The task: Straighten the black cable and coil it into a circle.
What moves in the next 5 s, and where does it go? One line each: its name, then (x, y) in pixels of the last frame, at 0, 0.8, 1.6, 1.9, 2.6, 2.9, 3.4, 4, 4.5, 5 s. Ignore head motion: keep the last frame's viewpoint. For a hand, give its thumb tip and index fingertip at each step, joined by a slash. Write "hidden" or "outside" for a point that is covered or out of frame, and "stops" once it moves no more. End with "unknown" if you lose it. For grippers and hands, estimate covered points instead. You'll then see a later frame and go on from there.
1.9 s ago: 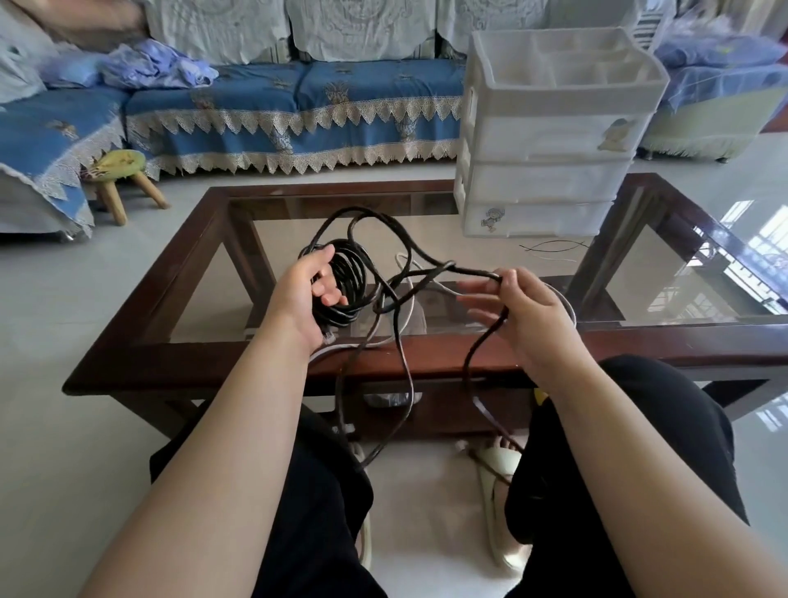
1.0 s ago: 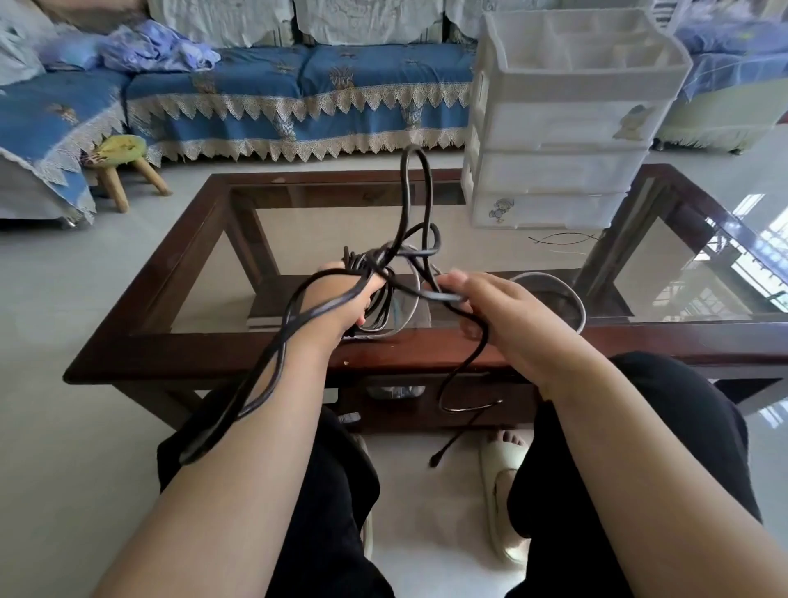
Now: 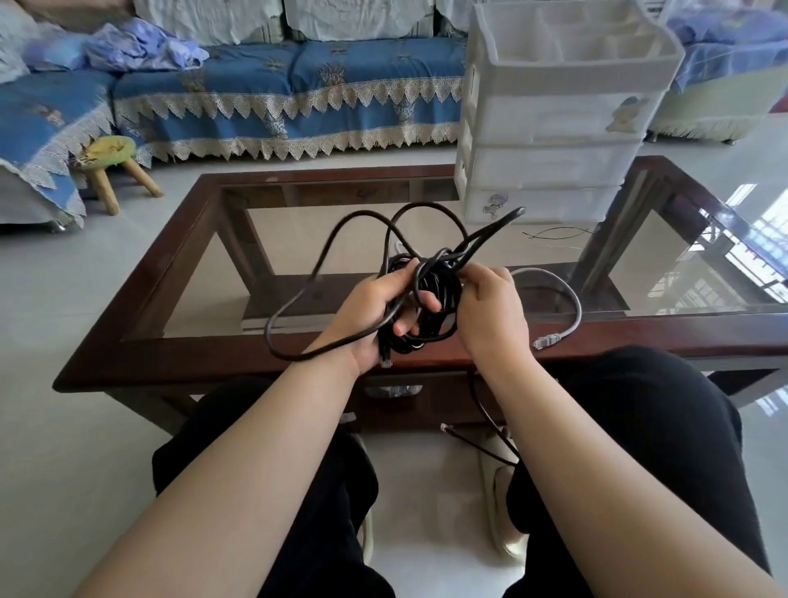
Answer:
black cable: (422, 296) (414, 292) (369, 258) (333, 260) (377, 285) (382, 294) (350, 285) (377, 288) (346, 266) (310, 259)
left hand: (413, 261)/(439, 285) (415, 252)/(421, 292) (361, 233)/(365, 261) (317, 227)/(325, 247) (369, 258)/(369, 275) (374, 271)/(377, 285) (337, 257)/(341, 273) (371, 260)/(374, 280) (364, 253)/(349, 287) (301, 228)/(307, 249)
right hand: (473, 277)/(450, 260) (444, 274)/(441, 278) (461, 290)/(453, 305) (527, 277)/(527, 321) (416, 311)/(428, 295) (441, 273)/(448, 280) (566, 223)/(567, 234) (409, 298)/(426, 298) (456, 270)/(441, 300) (445, 324)/(476, 380)

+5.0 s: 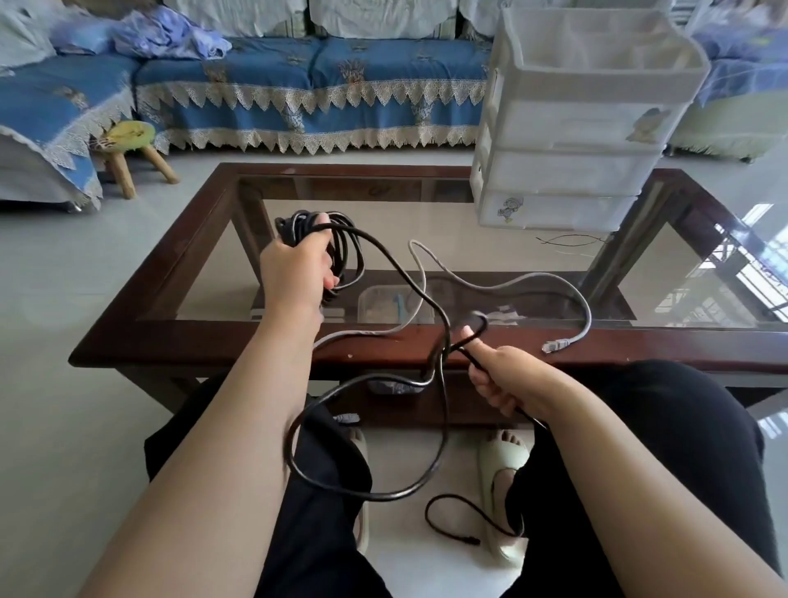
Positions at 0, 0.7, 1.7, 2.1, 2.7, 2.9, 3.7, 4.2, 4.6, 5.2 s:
black cable: (330, 249) (375, 272) (345, 274) (274, 265) (370, 263) (373, 262) (399, 285) (357, 265) (400, 263) (426, 322)
left hand: (323, 219)/(328, 240) (370, 250)/(377, 265) (329, 254)/(314, 273) (259, 254)/(251, 268) (356, 240)/(337, 260) (357, 238)/(339, 258) (370, 224)/(374, 275) (313, 217)/(337, 256) (425, 243)/(411, 302) (467, 280)/(433, 325)
right hand: (458, 322)/(485, 378) (468, 301)/(417, 326) (614, 270)/(501, 275) (582, 284)/(573, 294) (471, 273)/(479, 239) (429, 292)/(436, 286) (443, 314)/(437, 340) (429, 361)/(408, 329) (415, 338)/(402, 337) (438, 330)/(429, 297)

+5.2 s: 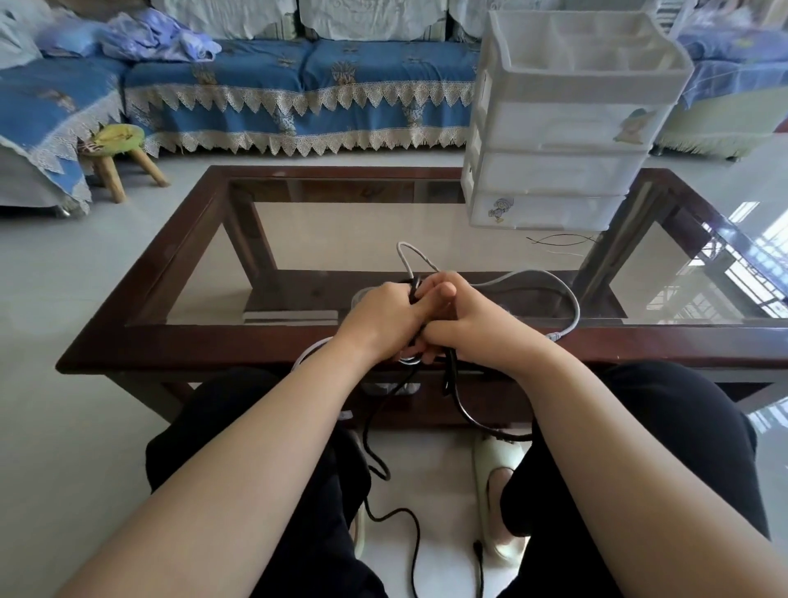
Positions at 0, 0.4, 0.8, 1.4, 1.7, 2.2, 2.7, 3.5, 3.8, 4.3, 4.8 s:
black cable: (416, 323) (432, 318) (421, 288) (347, 266) (315, 260) (338, 256) (392, 289) (355, 262) (358, 263) (437, 331) (439, 315)
left hand: (456, 281)/(423, 327) (470, 339)/(434, 331) (442, 277)/(417, 308) (353, 261)/(351, 284) (311, 249)/(309, 262) (350, 259)/(338, 263) (391, 286)/(382, 314) (331, 226)/(344, 256) (338, 214)/(350, 275) (389, 249)/(451, 326) (460, 317)/(436, 322)
right hand: (428, 331)/(419, 298) (450, 325)/(452, 320) (461, 303)/(427, 301) (546, 287)/(568, 321) (597, 297)/(598, 321) (657, 247)/(675, 213) (458, 288)/(446, 295) (404, 336)/(399, 325) (377, 356)/(401, 346) (398, 299)/(436, 283) (461, 269)/(478, 284)

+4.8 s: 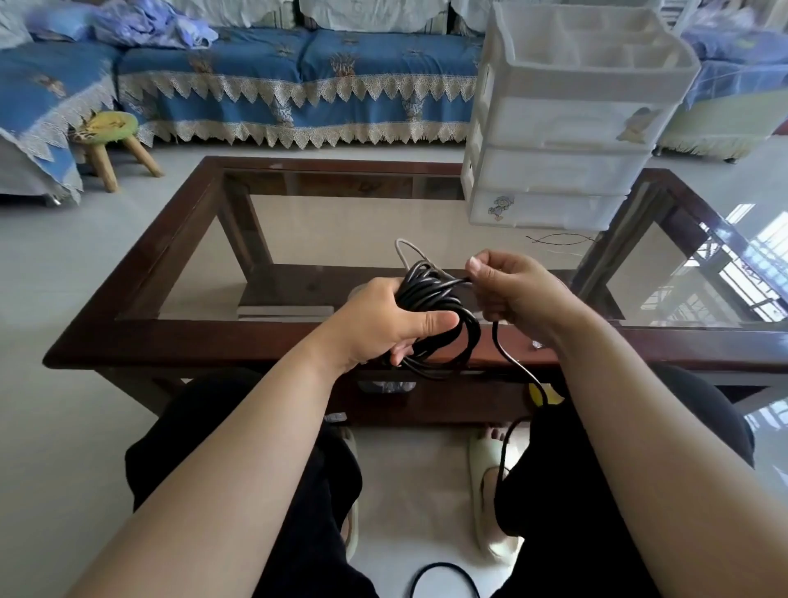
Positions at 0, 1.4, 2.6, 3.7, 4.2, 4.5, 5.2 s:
black cable: (436, 314) (382, 294) (340, 249) (431, 355) (426, 331) (381, 270) (361, 270)
left hand: (458, 318)/(433, 322) (349, 224)/(384, 297) (290, 207)/(313, 247) (445, 282)/(420, 349) (437, 316)/(420, 332) (366, 233)/(355, 265) (351, 236)/(357, 283)
right hand: (460, 268)/(476, 283) (362, 316)/(383, 319) (445, 345)/(450, 343) (416, 323)/(453, 315) (442, 283)/(453, 305) (464, 301)/(486, 333) (395, 340)/(385, 330)

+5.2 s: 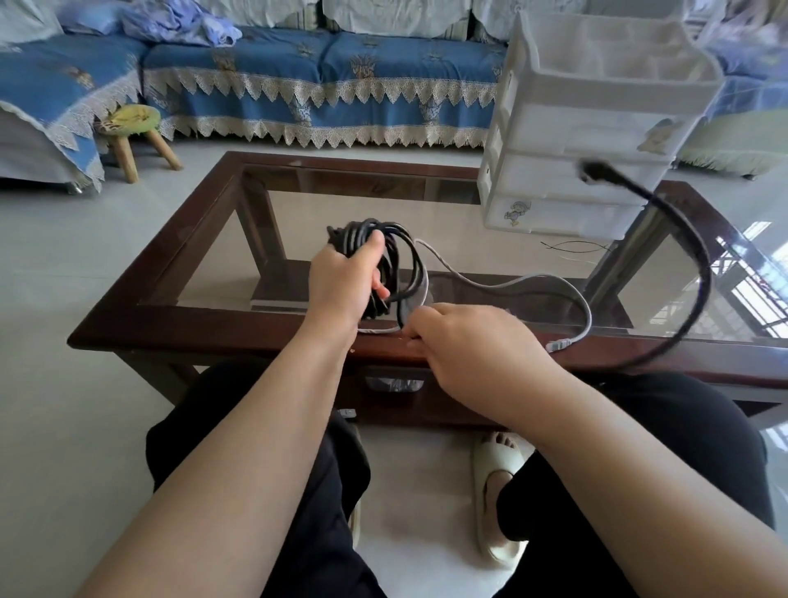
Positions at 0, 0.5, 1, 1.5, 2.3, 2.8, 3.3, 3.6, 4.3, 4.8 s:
black cable: (384, 265) (430, 319) (426, 303) (430, 300) (419, 281) (385, 246) (395, 271) (396, 267) (452, 302) (486, 273)
left hand: (375, 232)/(379, 278) (373, 230)/(438, 312) (409, 236)/(441, 297) (446, 253)/(438, 291) (416, 239)/(405, 268) (348, 199)/(361, 238) (358, 217)/(380, 265) (343, 226)/(391, 264) (457, 287)/(461, 288) (489, 261)/(485, 264)
right hand: (415, 335)/(406, 325) (385, 300)/(441, 272) (402, 265)/(453, 253) (469, 243)/(469, 243) (471, 248)/(479, 298) (433, 293)/(430, 289) (384, 309)/(391, 310) (385, 291)/(402, 288) (411, 230)/(431, 253) (458, 200)/(481, 223)

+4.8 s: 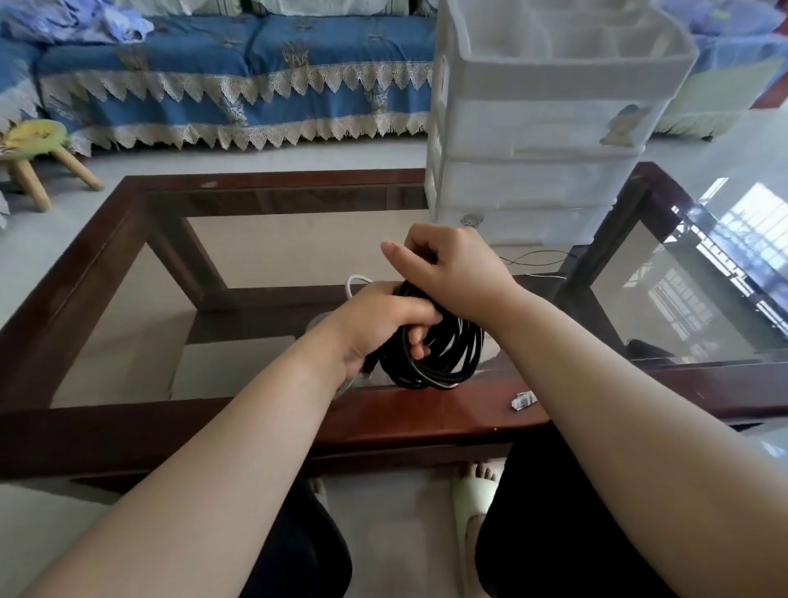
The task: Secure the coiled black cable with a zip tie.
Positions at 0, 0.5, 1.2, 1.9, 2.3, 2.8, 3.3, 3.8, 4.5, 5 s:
black cable: (431, 338) (446, 311) (451, 311) (446, 309) (436, 323) (401, 378) (406, 396) (402, 400) (386, 389) (389, 363)
thin black zip tie: (534, 263) (534, 263) (531, 269) (437, 234) (398, 256) (409, 292) (408, 302) (400, 309) (391, 304) (388, 307)
left hand: (434, 316)/(426, 331) (436, 298)/(432, 301) (444, 297)/(437, 302) (452, 251)/(429, 291) (436, 246)/(437, 299) (449, 325)/(422, 358) (445, 329)/(426, 350) (439, 318)/(422, 344) (431, 342)/(411, 342) (395, 289)/(394, 302)
right hand: (385, 244)/(418, 271) (461, 198)/(451, 230) (543, 277)/(552, 281) (456, 237)/(454, 239) (426, 277)/(421, 283) (401, 378)/(381, 313) (387, 382)/(369, 312) (380, 382)/(354, 317) (368, 353)/(366, 303) (380, 326)/(389, 292)

